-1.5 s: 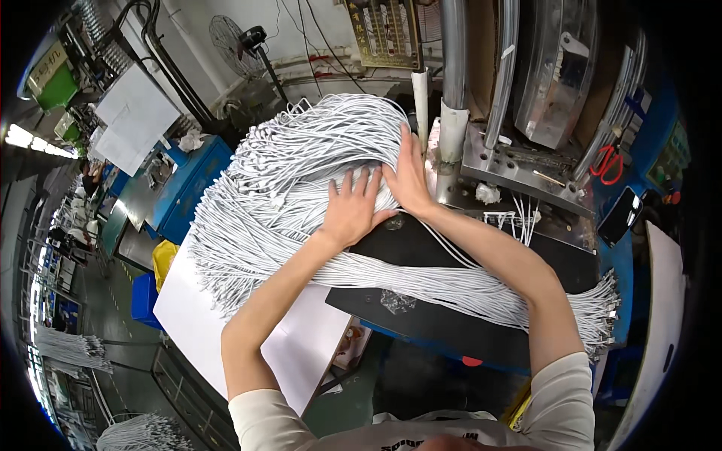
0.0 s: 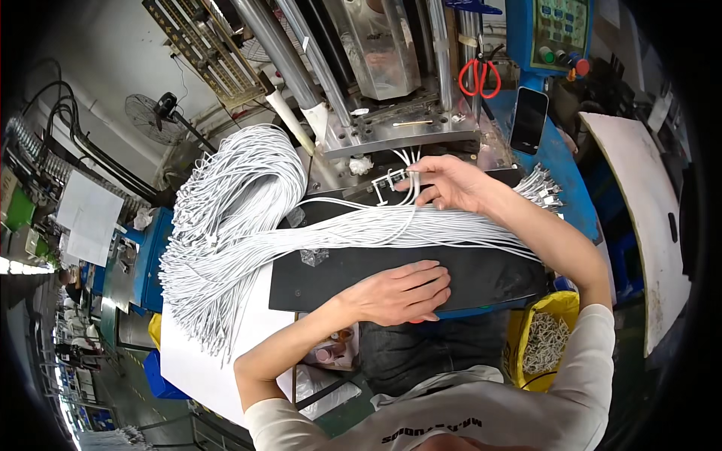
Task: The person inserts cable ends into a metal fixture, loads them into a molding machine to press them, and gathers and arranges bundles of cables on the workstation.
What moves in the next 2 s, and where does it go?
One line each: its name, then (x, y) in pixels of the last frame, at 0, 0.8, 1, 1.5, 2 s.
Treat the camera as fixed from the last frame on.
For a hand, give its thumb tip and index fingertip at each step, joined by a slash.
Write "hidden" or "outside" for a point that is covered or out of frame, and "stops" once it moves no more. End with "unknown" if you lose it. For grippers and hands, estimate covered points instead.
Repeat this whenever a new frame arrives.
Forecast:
small bunch of white cables: (384, 212) (347, 177) (348, 172) (340, 169) (337, 171)
left hand: (415, 289)/(427, 268) (341, 221)/(341, 213) (334, 213)/(332, 205) stops
right hand: (419, 167)/(404, 169) (451, 194)/(448, 183) (403, 190)/(399, 173) (385, 186)/(391, 182) (491, 216)/(481, 198)

